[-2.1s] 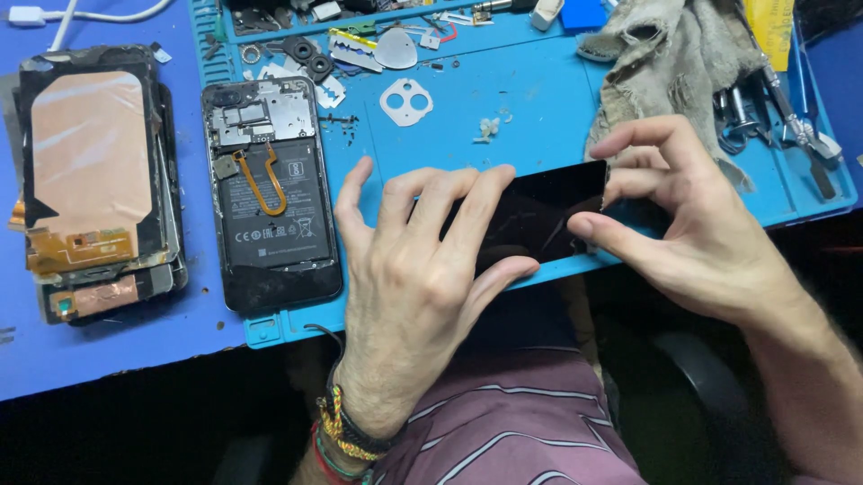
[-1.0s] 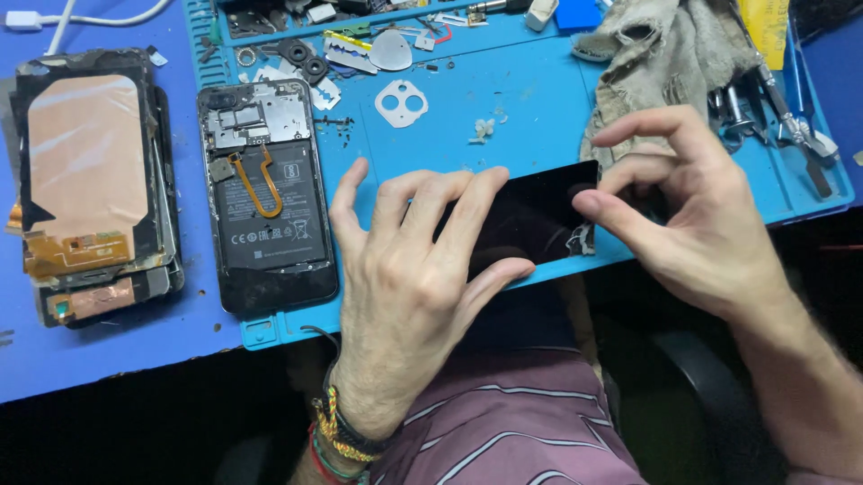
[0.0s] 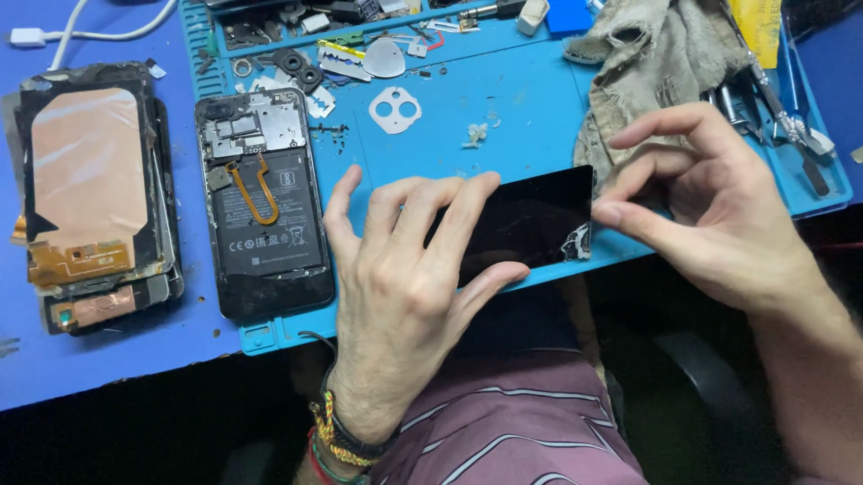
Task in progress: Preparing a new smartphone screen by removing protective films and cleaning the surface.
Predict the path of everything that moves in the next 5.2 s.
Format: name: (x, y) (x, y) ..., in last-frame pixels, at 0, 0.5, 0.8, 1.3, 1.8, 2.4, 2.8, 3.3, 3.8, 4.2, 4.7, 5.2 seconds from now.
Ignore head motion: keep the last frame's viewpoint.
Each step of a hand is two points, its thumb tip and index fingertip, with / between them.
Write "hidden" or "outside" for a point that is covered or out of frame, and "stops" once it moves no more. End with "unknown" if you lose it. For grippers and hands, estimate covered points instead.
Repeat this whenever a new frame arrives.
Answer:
black smartphone screen: (491, 226) (490, 226) (490, 226) (512, 258) (490, 231) (503, 233) (486, 221) (489, 205) (496, 210) (502, 213) (505, 224) (504, 225)
crumpled clear adhesive film: (577, 241) (575, 241) (576, 241) (571, 243) (567, 246) (589, 247) (571, 228) (578, 211) (589, 211) (584, 220) (607, 226) (608, 229)
left hand: (530, 268)/(487, 177) (529, 268)/(487, 177) (529, 268)/(487, 177) (521, 266)/(527, 217) (520, 252)/(496, 176) (531, 253)/(501, 183) (518, 239)/(473, 176) (549, 235)/(479, 142) (546, 247)/(473, 156) (544, 253)/(484, 163) (551, 265)/(475, 171) (546, 268)/(463, 170)
right hand: (599, 210)/(619, 141) (593, 224)/(622, 162) (615, 200)/(647, 153) (505, 112)/(490, 83) (646, 68)/(597, 88) (606, 227)/(604, 200) (572, 201)/(579, 222) (576, 177)/(583, 198) (614, 175)/(640, 182) (592, 206)/(592, 220) (638, 147)/(629, 153) (544, 184)/(518, 145)

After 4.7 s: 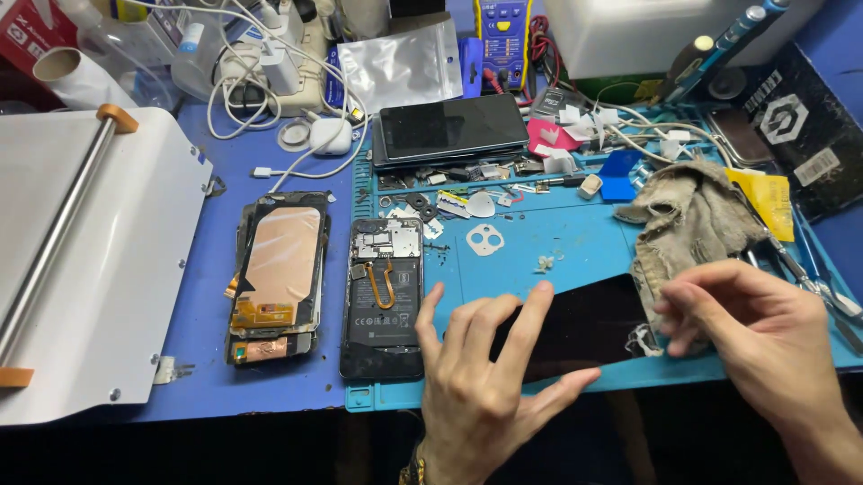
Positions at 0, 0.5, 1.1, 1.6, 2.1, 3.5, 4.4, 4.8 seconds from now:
black smartphone screen: (566, 330) (564, 333) (563, 313) (551, 309) (560, 296) (542, 310) (549, 323) (549, 316)
crumpled clear adhesive film: (642, 341) (643, 343) (634, 320) hidden hidden (584, 235) (589, 244) (592, 249)
left hand: (600, 366)/(546, 290) (596, 368)/(538, 289) (589, 345)/(542, 277) (577, 324)/(532, 268) (577, 318)/(528, 259) (492, 230)/(552, 229) (515, 258)/(529, 261) (508, 242)/(606, 293)
right hand: (673, 289)/(667, 292) (595, 307)/(576, 276) (649, 263)/(613, 264) (598, 306)/(612, 314) (616, 300)/(611, 283) (551, 230)/(564, 246) (574, 236)/(560, 251) (567, 247)/(573, 256)

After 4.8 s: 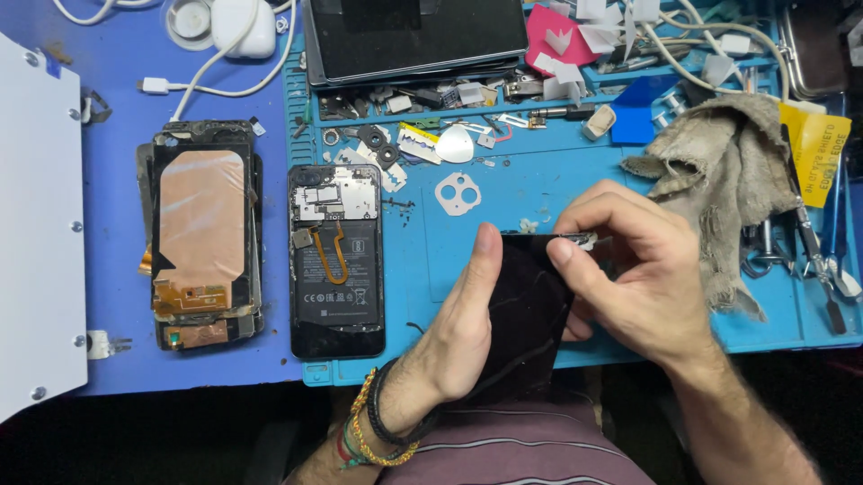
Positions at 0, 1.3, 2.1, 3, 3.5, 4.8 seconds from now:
left hand: (481, 230)/(591, 286) (483, 232)/(591, 300) (487, 232)/(583, 301) (480, 230)/(546, 203) (466, 229)/(582, 299) (469, 236)/(585, 303)
right hand: (554, 237)/(559, 245) (559, 233)/(565, 250) (565, 234)/(565, 235) (542, 252)/(568, 239) (555, 257)/(565, 239) (559, 249)/(567, 240)

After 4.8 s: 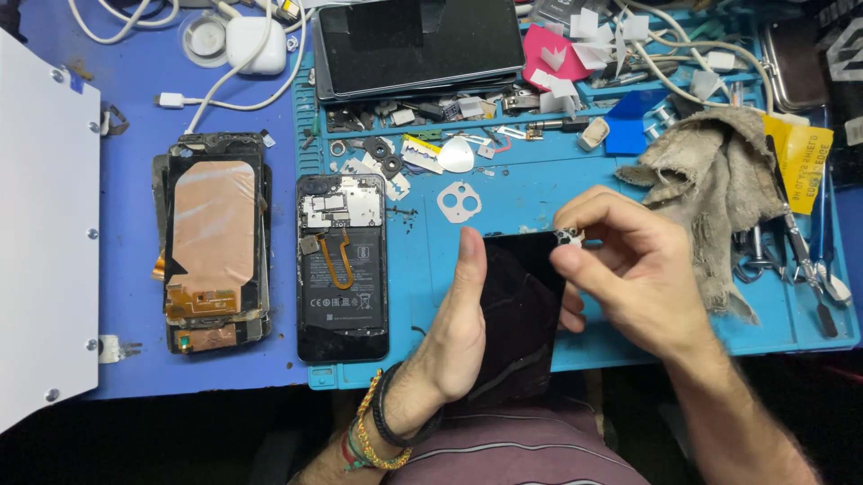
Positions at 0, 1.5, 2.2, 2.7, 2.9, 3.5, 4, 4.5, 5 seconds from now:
left hand: (469, 237)/(581, 303) (472, 235)/(579, 300) (476, 237)/(579, 303) (461, 233)/(576, 270) (463, 232)/(581, 272) (454, 232)/(574, 273) (450, 226)/(575, 270) (460, 229)/(576, 299) (458, 228)/(574, 294)
right hand: (555, 251)/(563, 243) (548, 246)/(562, 248) (548, 251)/(561, 248) (578, 225)/(550, 233) (541, 257)/(555, 241) (545, 270)/(559, 243) (576, 235)/(550, 237) (556, 247)/(548, 241) (549, 244)/(568, 248)

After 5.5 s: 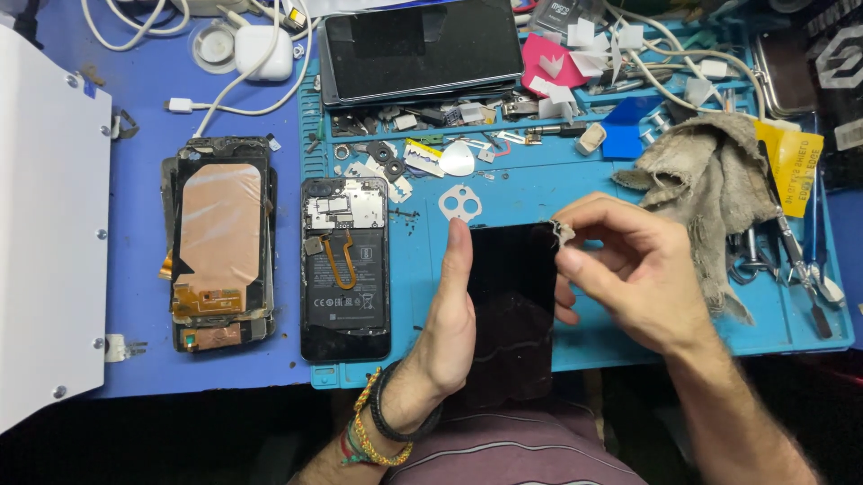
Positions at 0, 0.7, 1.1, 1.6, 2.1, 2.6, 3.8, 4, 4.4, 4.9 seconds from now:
left hand: (462, 226)/(567, 290) (457, 229)/(572, 264) (450, 230)/(574, 270) (454, 229)/(568, 266) (450, 225)/(573, 263) (455, 235)/(573, 276) (468, 236)/(572, 288) (450, 229)/(570, 269) (450, 227)/(569, 244) (453, 228)/(572, 273)
right hand: (559, 253)/(562, 241) (544, 255)/(557, 234) (562, 237)/(554, 245) (543, 260)/(558, 242) (574, 258)/(555, 237) (568, 228)/(556, 250) (557, 233)/(557, 247) (567, 224)/(550, 246) (574, 223)/(550, 228) (570, 227)/(560, 252)

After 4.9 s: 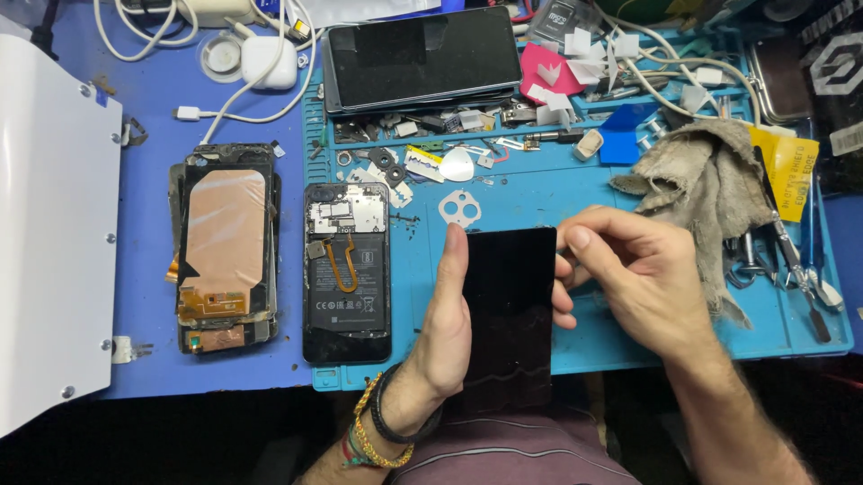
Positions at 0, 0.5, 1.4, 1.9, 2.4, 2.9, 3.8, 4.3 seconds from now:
black smartphone screen: (507, 318) (512, 323) (516, 324) (515, 323) (509, 318) (512, 330) (498, 342) (442, 447)
left hand: (452, 232)/(569, 276) (464, 239)/(571, 286) (475, 241)/(576, 298) (467, 236)/(575, 282) (453, 225)/(569, 270) (464, 238)/(574, 289) (400, 260)/(547, 274) (330, 403)/(487, 374)
right hand: (567, 230)/(557, 256) (556, 240)/(558, 253) (571, 228)/(563, 239) (592, 211)/(590, 227) (589, 211)/(588, 205) (567, 248)/(573, 258) (605, 218)/(605, 213) (584, 261)/(585, 254)

